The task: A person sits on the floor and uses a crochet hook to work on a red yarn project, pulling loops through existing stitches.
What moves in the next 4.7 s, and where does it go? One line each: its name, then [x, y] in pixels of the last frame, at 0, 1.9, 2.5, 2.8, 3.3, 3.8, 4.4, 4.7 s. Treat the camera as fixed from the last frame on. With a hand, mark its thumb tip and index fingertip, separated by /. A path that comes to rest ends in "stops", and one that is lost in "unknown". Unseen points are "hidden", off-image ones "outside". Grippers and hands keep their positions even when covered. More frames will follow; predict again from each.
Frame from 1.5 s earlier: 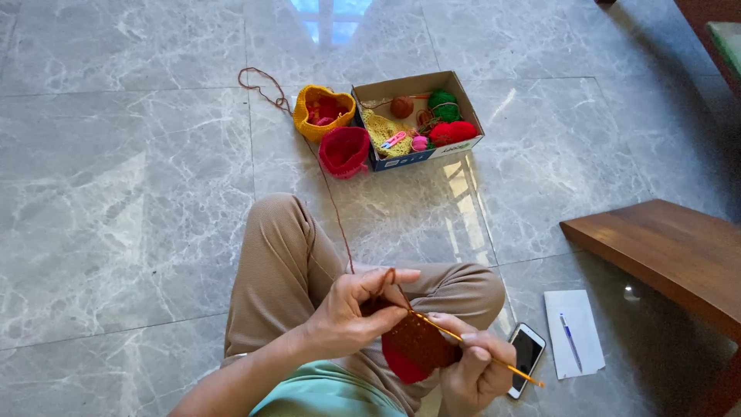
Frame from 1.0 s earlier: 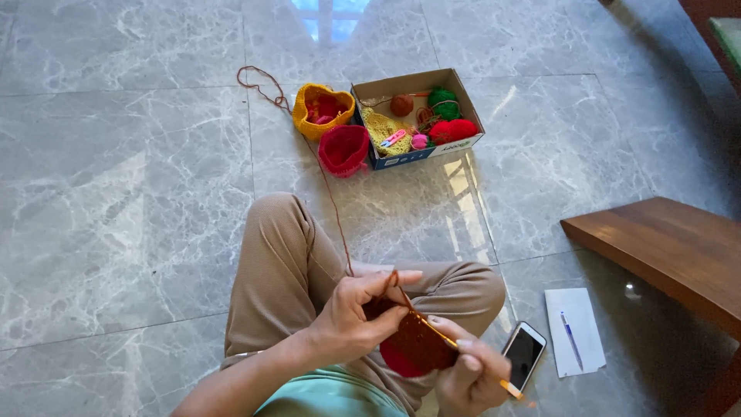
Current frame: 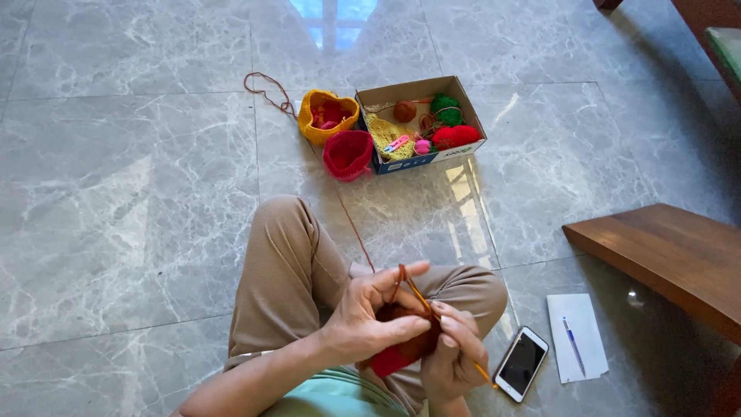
orange crochet hook: [449, 331] [419, 188] [456, 257] [452, 304] [492, 320] [470, 318] [501, 324] [495, 314]
red and brown crochet piece: [403, 341] [368, 221] [416, 300] [416, 338] [439, 350] [432, 331] [420, 347] [415, 344]
left hand: [418, 328]/[429, 268] [368, 195]/[371, 188] [398, 261]/[399, 256] [403, 303]/[404, 296] [450, 314]/[451, 316] [449, 318]/[405, 227] [426, 329]/[396, 234] [421, 319]/[413, 248]

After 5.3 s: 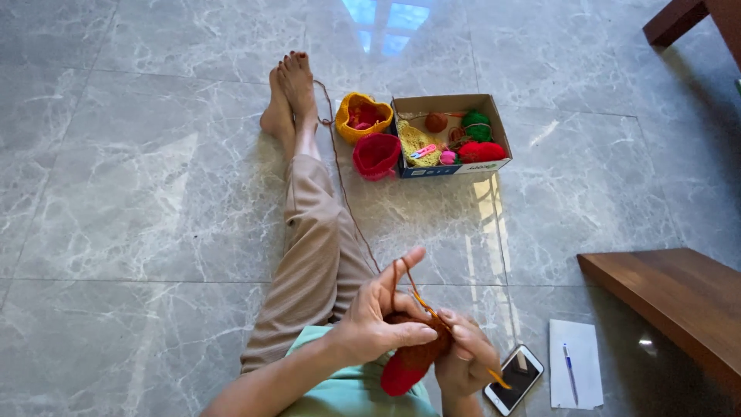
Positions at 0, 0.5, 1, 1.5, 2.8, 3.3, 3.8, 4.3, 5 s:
orange crochet hook: [461, 339] [490, 357] [486, 327] [482, 348] [475, 353] [479, 349] [479, 348] [483, 357] [477, 343]
red and brown crochet piece: [413, 354] [395, 351] [434, 351] [421, 342] [416, 344] [408, 351] [413, 349] [405, 358] [420, 351]
left hand: [426, 336]/[421, 251] [405, 330]/[428, 280] [412, 315]/[430, 266] [424, 331]/[430, 258] [423, 330]/[435, 278] [424, 332]/[437, 277] [429, 336]/[434, 264] [426, 342]/[432, 251] [425, 336]/[440, 271]
right hand: [462, 352]/[461, 339] [511, 374]/[493, 354] [505, 335]/[487, 326] [492, 355]/[492, 347] [481, 364]/[478, 349] [491, 368]/[487, 347] [483, 357]/[475, 341] [490, 376]/[488, 351] [480, 348]/[477, 337]

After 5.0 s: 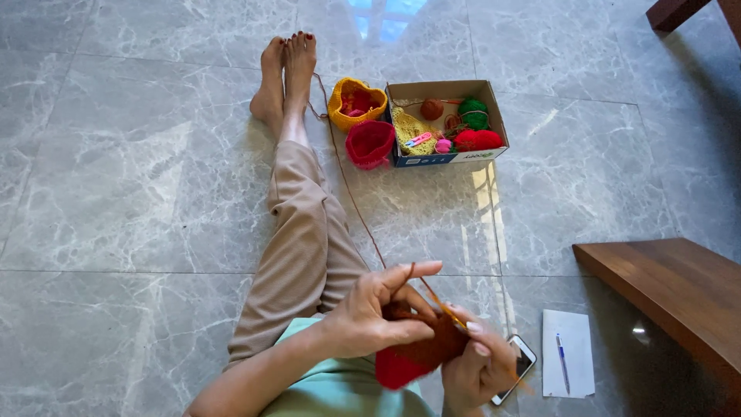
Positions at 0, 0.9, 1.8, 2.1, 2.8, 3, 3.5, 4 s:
orange crochet hook: [475, 339] [449, 348] [454, 343] [472, 345] [460, 339] [472, 337] [474, 335] [482, 340]
red and brown crochet piece: [417, 347] [411, 320] [418, 328] [407, 342] [419, 335] [410, 353] [407, 348] [415, 349]
left hand: [422, 333]/[438, 267] [420, 321]/[423, 257] [433, 338]/[439, 266] [425, 331]/[421, 240] [435, 341]/[436, 256] [429, 340]/[437, 258] [427, 341]/[445, 277] [417, 322]/[434, 275]
right hand: [477, 345]/[475, 333] [443, 354]/[450, 345] [447, 339]/[451, 337] [485, 368]/[480, 343] [454, 341]/[455, 334] [488, 360]/[478, 336] [498, 344]/[480, 331] [502, 360]/[491, 342]

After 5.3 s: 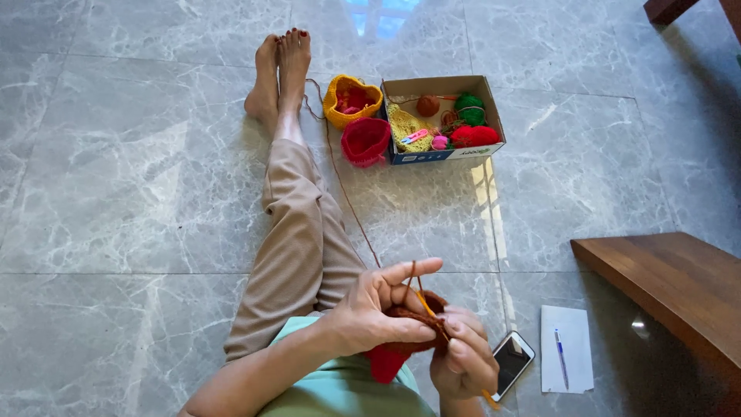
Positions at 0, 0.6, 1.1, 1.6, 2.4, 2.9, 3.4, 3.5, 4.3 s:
orange crochet hook: [456, 344] [456, 342] [457, 336] [457, 332] [461, 333] [479, 348] [465, 344] [458, 341] [468, 332]
left hand: [422, 336]/[438, 267] [431, 331]/[442, 267] [428, 329]/[434, 253] [429, 335]/[435, 259] [431, 329]/[406, 232] [417, 326]/[414, 234] [428, 332]/[421, 244] [431, 333]/[420, 246] [426, 332]/[433, 252]
right hand: [458, 366]/[456, 351] [450, 345]/[455, 336] [456, 336]/[457, 330] [459, 338]/[455, 329] [464, 341]/[463, 333] [486, 363]/[484, 344] [471, 351]/[468, 342] [456, 341]/[456, 336] [488, 349]/[478, 333]

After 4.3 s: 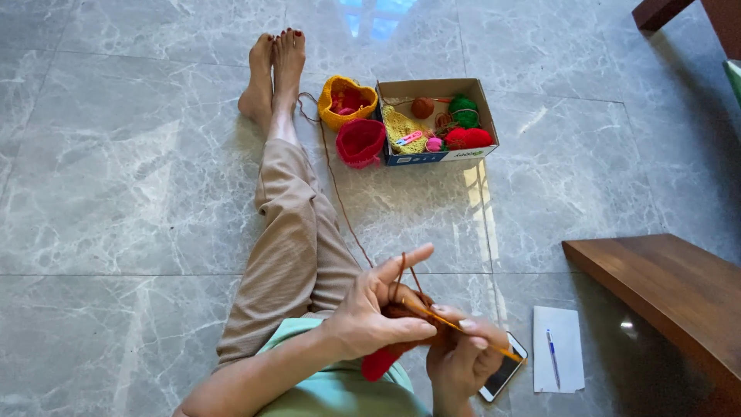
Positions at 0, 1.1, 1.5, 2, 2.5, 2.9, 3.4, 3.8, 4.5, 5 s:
orange crochet hook: [463, 331] [440, 340] [489, 363] [449, 339] [493, 349] [483, 338] [462, 323] [454, 332] [458, 351] [471, 369]
red and brown crochet piece: [399, 343] [412, 321] [408, 332] [412, 325] [388, 343] [397, 345] [409, 318] [412, 326] [419, 328] [398, 346]
left hand: [422, 331]/[429, 251] [415, 322]/[416, 255] [403, 316]/[418, 275] [425, 337]/[428, 254] [404, 331]/[427, 290] [418, 344]/[442, 276] [430, 338]/[434, 249] [404, 319]/[413, 251] [410, 315]/[414, 260] [411, 337]/[422, 255]
right hand: [484, 348]/[474, 332] [439, 346]/[443, 344] [508, 382]/[497, 357] [449, 355]/[454, 345] [522, 359]/[502, 343] [513, 349]/[498, 336] [495, 336]/[477, 323] [453, 334]/[455, 332] [471, 380]/[477, 363] [484, 393]/[477, 367]

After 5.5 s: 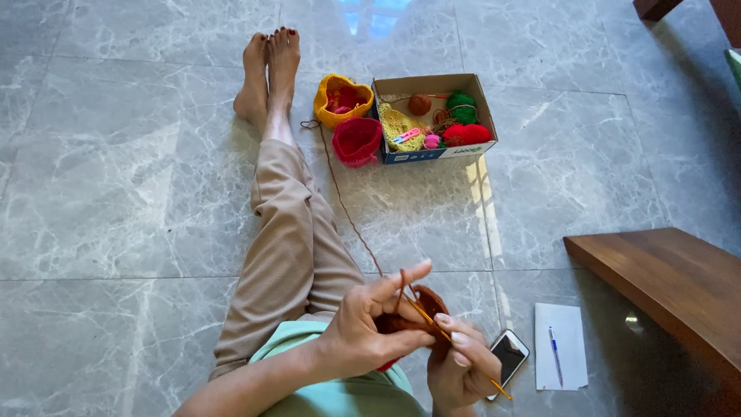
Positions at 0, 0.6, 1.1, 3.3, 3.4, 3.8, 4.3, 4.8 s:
orange crochet hook: [460, 349] [491, 352] [450, 333] [308, 263] [308, 265] [308, 263] [307, 266] [319, 239]
red and brown crochet piece: [411, 327] [394, 336] [401, 344] [325, 300] [325, 301] [325, 298] [329, 301] [343, 274]
left hand: [423, 342]/[428, 261] [402, 322]/[411, 244] [422, 333]/[418, 245] unknown
right hand: [461, 356]/[464, 344] [509, 364]/[498, 348] [456, 344]/[456, 335] [308, 256]/[306, 256] [307, 256]/[305, 256] [307, 255]/[305, 256] [307, 256]/[305, 259] [315, 238]/[311, 242]

